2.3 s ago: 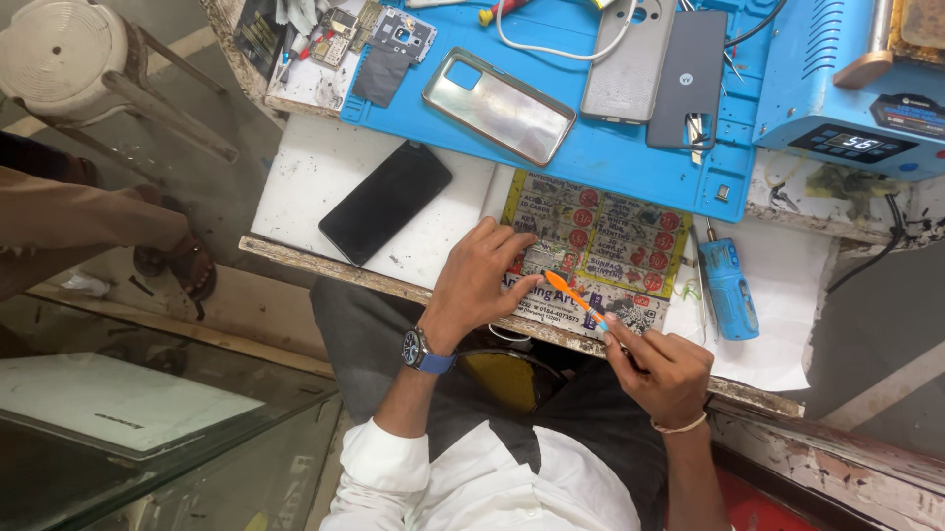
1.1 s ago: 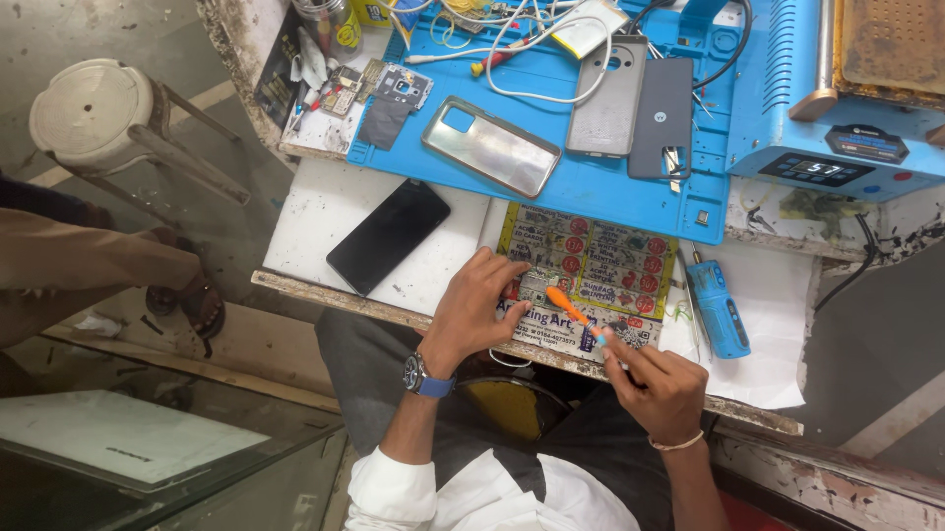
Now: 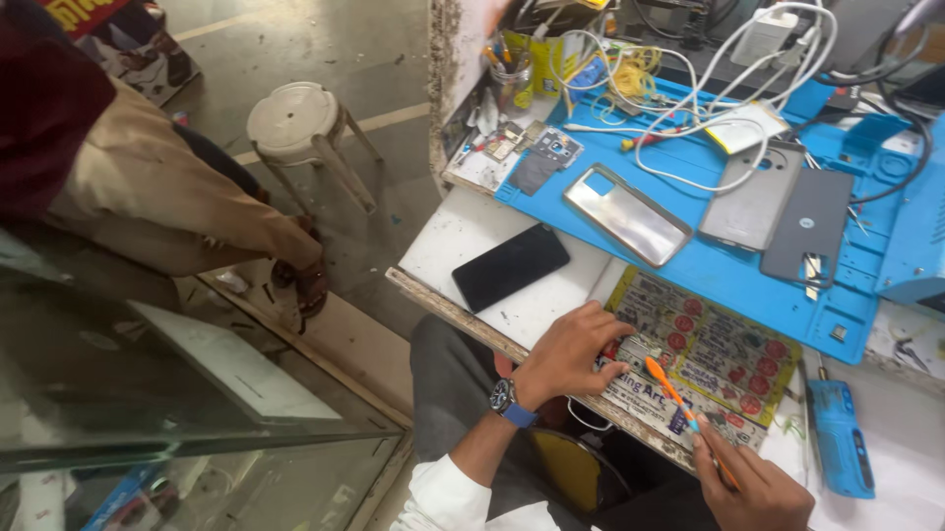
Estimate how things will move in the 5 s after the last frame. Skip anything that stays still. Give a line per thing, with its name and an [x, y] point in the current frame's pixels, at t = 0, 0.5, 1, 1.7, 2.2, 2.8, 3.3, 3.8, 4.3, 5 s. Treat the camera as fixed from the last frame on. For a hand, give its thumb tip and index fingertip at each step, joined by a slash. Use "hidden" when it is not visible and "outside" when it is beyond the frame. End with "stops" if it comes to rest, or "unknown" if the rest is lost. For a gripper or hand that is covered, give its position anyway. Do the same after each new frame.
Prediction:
right hand: [702, 434]/[707, 408] [684, 405]/[690, 390] [710, 437]/[718, 419] [703, 440]/[710, 420] [707, 442]/[713, 421] [706, 444]/[713, 421] [701, 444]/[708, 423] [703, 446]/[709, 435] stops

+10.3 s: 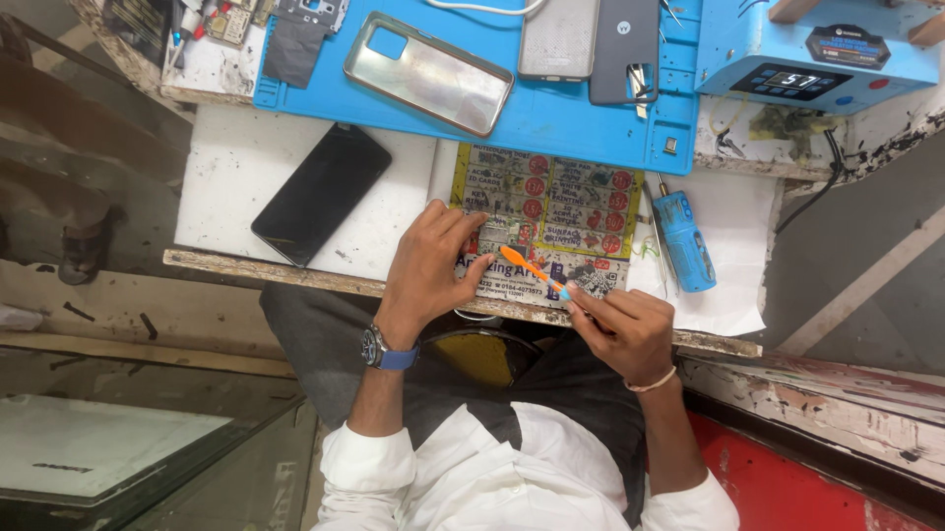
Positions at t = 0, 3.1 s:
orange toothbrush: [552, 285] [578, 208]
small phone circuit board: [495, 236] [471, 126]
left hand: [489, 261]/[482, 218] [372, 111]/[368, 61]
right hand: [577, 300]/[577, 281] [582, 256]/[578, 236]

